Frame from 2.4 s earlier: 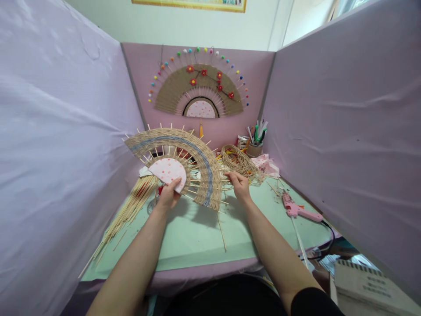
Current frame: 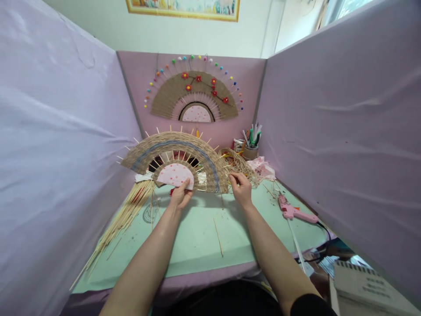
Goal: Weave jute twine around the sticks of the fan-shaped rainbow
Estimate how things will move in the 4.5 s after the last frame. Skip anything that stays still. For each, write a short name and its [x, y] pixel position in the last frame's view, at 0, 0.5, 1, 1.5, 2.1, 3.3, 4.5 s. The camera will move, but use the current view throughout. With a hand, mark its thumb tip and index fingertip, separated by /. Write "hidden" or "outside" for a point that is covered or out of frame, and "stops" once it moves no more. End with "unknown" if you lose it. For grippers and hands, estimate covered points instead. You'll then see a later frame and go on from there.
woven rainbow fan with blue stripe: [178, 162] [176, 163] [176, 164] [174, 165] [168, 162] [169, 162] [181, 167]
jute twine strand: [230, 176] [229, 178] [230, 179] [228, 181] [223, 183] [225, 188] [228, 187]
left hand: [189, 179]/[187, 174] [187, 180]/[185, 175] [183, 179]/[182, 174] [183, 179]/[180, 174] [183, 177]/[177, 172] [182, 177]/[180, 173] [185, 179]/[183, 174]
right hand: [232, 177]/[229, 175] [230, 178]/[227, 177] [234, 177]/[225, 178] [230, 180]/[231, 189] [224, 183]/[223, 186] [225, 187]/[225, 190] [230, 186]/[230, 187]

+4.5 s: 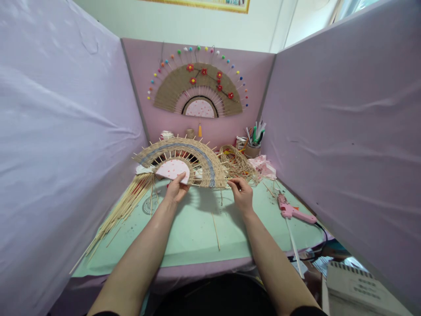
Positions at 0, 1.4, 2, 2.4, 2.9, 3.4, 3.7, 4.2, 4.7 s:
woven rainbow fan with blue stripe: [182, 161] [182, 160] [179, 161] [178, 161] [187, 162] [195, 165] [200, 169] [205, 174] [207, 176]
jute twine strand: [228, 183] [224, 188] [224, 188] [224, 188] [228, 192] [233, 189] [232, 188] hidden hidden
left hand: [185, 173]/[183, 168] [186, 174]/[183, 169] [189, 175]/[186, 170] [190, 175]/[186, 170] [189, 175]/[188, 169] [192, 178]/[193, 170] [191, 178]/[194, 171] [194, 181]/[197, 176] [193, 182]/[198, 177]
right hand: [230, 182]/[230, 183] [224, 185]/[224, 189] [229, 179]/[224, 190] [229, 178]/[224, 191] [243, 173]/[227, 182] [230, 181]/[225, 188] [230, 182]/[225, 185] [236, 177]/[223, 186] [232, 182]/[226, 188]

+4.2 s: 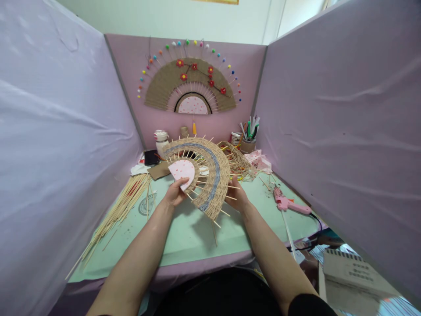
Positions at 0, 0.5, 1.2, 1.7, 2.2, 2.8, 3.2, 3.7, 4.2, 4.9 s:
woven rainbow fan with blue stripe: [200, 172] [201, 174] [202, 176] [191, 170] [186, 168] [186, 168] [189, 169] [191, 170] [191, 175] [184, 180]
jute twine strand: hidden hidden hidden [218, 188] [220, 183] [224, 180] [223, 180] [223, 180] [220, 184] [215, 190]
left hand: [189, 180]/[192, 174] [188, 181]/[193, 176] [188, 182]/[192, 176] [181, 178]/[184, 172] [179, 177]/[180, 170] [179, 177]/[181, 170] [180, 178]/[183, 171] [180, 179]/[184, 171] [177, 180]/[181, 172] [170, 188]/[174, 180]
right hand: [230, 173]/[218, 183] [227, 178]/[220, 185] [224, 178]/[216, 186] [213, 195]/[213, 197] [220, 181]/[226, 187] [226, 178]/[226, 180] [224, 179]/[226, 183] [222, 180]/[220, 180] [220, 182]/[228, 189] [215, 188]/[223, 193]

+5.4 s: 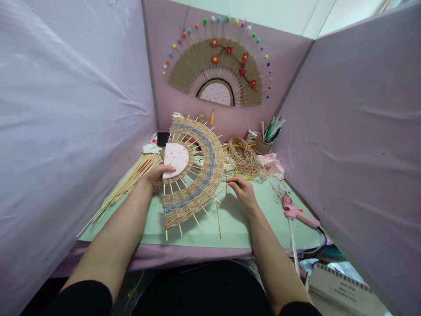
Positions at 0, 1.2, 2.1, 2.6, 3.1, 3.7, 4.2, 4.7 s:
woven rainbow fan with blue stripe: [193, 169] [193, 171] [193, 178] [193, 181] [194, 183] [193, 185] [195, 188] [197, 192]
jute twine strand: [226, 183] [228, 180] [230, 182] [230, 182] [233, 181] [235, 174] [240, 179] [240, 183]
left hand: [175, 171]/[183, 165] [175, 175]/[183, 167] [174, 179]/[184, 169] [175, 170]/[183, 170] [174, 175]/[186, 172] [176, 177]/[183, 176] [177, 179]/[179, 181] [178, 182]/[187, 181]
right hand: [230, 181]/[227, 183] [231, 179]/[229, 181] [232, 180]/[232, 182] [228, 182]/[226, 183] [229, 181]/[226, 183] [238, 178]/[236, 171] [242, 180]/[245, 174] [237, 181]/[237, 177]

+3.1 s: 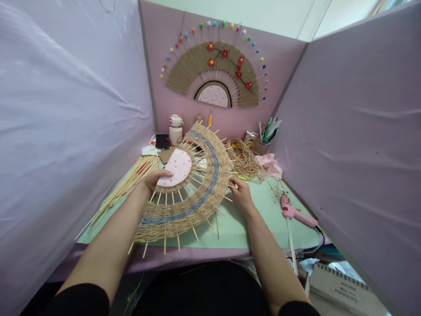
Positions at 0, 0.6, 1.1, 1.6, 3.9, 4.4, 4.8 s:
woven rainbow fan with blue stripe: [192, 184] [191, 186] [192, 189] [195, 194] [199, 199] [198, 203] [197, 174]
left hand: [172, 176]/[184, 174] [174, 179]/[181, 177] [175, 181]/[177, 182] [176, 184]/[185, 183] [179, 184]/[189, 185] [189, 181]/[198, 187] unknown
right hand: [227, 182]/[223, 184] [235, 179]/[233, 172] [240, 180]/[242, 175] [235, 182]/[235, 178] [236, 177]/[236, 178] unknown

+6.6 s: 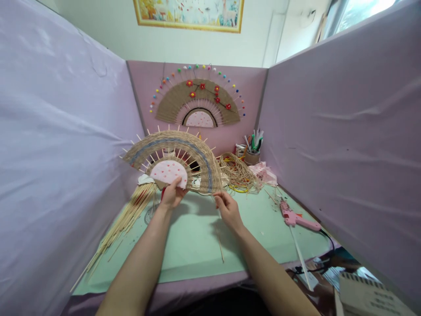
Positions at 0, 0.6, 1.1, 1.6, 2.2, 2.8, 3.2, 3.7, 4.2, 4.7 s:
woven rainbow fan with blue stripe: [176, 162] [184, 171] [182, 168] [182, 170] [182, 171] [180, 171] [177, 171] [177, 171] [180, 171] [181, 171]
jute twine strand: [219, 197] [228, 201] [219, 184] [225, 182] [220, 184] [217, 188] [216, 189] [217, 190] [218, 197] [215, 202]
left hand: [182, 178]/[182, 174] [178, 183]/[179, 178] [181, 184]/[180, 176] [178, 184]/[177, 177] [175, 183]/[176, 177] [175, 183]/[176, 176] [175, 182]/[175, 177] [176, 181]/[174, 176] stops
right hand: [216, 197]/[213, 197] [234, 197]/[230, 194] [220, 180]/[221, 183] [228, 180]/[224, 176] [225, 183]/[220, 180] [219, 186]/[217, 185] [219, 185]/[218, 188] [220, 186]/[219, 189] [227, 193]/[224, 190] [222, 195]/[219, 192]

